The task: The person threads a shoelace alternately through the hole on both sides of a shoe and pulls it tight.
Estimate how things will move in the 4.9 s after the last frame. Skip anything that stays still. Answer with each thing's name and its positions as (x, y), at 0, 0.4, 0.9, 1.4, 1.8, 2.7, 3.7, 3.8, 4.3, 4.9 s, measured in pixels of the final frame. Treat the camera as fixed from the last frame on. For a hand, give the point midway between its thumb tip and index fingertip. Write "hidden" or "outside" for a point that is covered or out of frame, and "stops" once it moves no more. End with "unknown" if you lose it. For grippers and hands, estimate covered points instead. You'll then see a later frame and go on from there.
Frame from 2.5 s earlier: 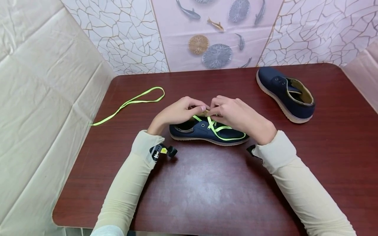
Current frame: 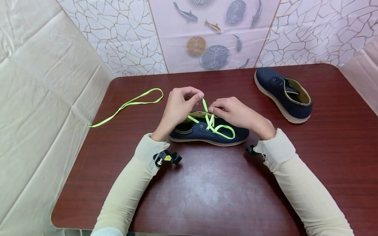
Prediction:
neon green shoelace: (211, 123) (210, 122) (210, 118) (210, 115) (209, 112) (209, 118) stops
left hand: (207, 96) (207, 89) (208, 112) (207, 114) (207, 113) (207, 115) (202, 125) (203, 124) (204, 124) (207, 121)
right hand: (213, 111) (210, 106) (215, 94) (224, 81) (230, 78) (213, 98) (207, 111) (205, 111) (205, 110) (212, 104)

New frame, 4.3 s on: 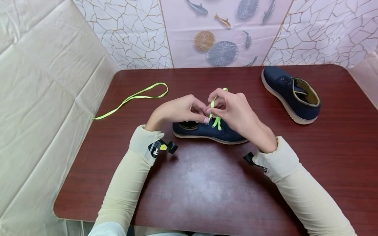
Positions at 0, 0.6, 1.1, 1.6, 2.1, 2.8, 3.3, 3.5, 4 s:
neon green shoelace: (216, 119) (216, 116) (216, 112) (215, 111) (216, 113) (217, 119) stops
left hand: (211, 122) (214, 118) (214, 121) (208, 123) (207, 119) (206, 121) (204, 119) (202, 118) (198, 115)
right hand: (213, 108) (220, 101) (214, 115) (212, 121) (212, 128) (228, 110) (230, 118) (229, 116) (231, 111)

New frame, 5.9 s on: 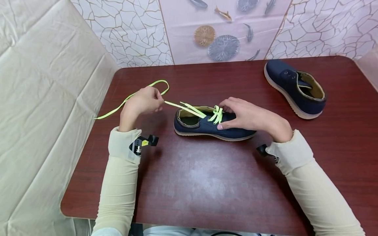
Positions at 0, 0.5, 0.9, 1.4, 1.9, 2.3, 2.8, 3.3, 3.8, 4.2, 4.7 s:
left hand: (164, 104) (179, 102) (186, 105) (189, 102) (198, 100) (210, 103) (213, 105) stops
right hand: (222, 118) (222, 119) (222, 119) (222, 118) (223, 101) (215, 106) (215, 106) (217, 100) (220, 109) (219, 113) (216, 113)

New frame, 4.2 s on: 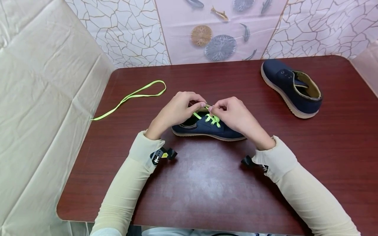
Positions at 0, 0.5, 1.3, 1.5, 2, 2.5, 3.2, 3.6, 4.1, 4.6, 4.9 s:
left hand: (209, 106) (210, 106) (207, 107) (204, 102) (190, 85) (185, 83) (187, 98) (189, 100) (188, 87) (205, 103) (210, 108)
right hand: (216, 114) (214, 113) (212, 112) (218, 106) (221, 107) (221, 108) (228, 105) (227, 109) stops

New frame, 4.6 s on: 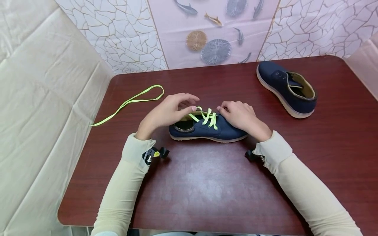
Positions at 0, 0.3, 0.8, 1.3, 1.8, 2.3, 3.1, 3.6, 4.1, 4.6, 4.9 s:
navy blue shoe: (210, 128) (210, 128) (209, 128) (209, 128) (209, 127) (206, 119) (202, 96) stops
left hand: (201, 105) (206, 110) (203, 109) (202, 112) (202, 109) (198, 103) (195, 81) (197, 82) (190, 77) (193, 83) (196, 91)
right hand: (222, 110) (222, 110) (222, 110) (222, 109) (246, 90) (285, 81) (289, 84) (289, 86) (289, 87) (293, 97) (291, 97)

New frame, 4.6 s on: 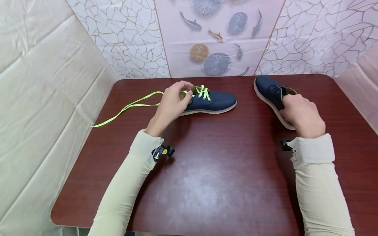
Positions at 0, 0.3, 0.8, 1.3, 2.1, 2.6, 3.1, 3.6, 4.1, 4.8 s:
navy blue shoe: (279, 101) (278, 101) (268, 106) (251, 116) (242, 121) (237, 124) (229, 124) (218, 127) (205, 129) (204, 136)
left hand: (195, 90) (197, 98) (220, 115) (232, 126) (234, 129) (225, 125) (214, 122) (204, 126) (191, 127) (187, 132)
right hand: (286, 109) (285, 108) (268, 110) (247, 115) (224, 113) (237, 100) (248, 119) (236, 128) (223, 129) (225, 138)

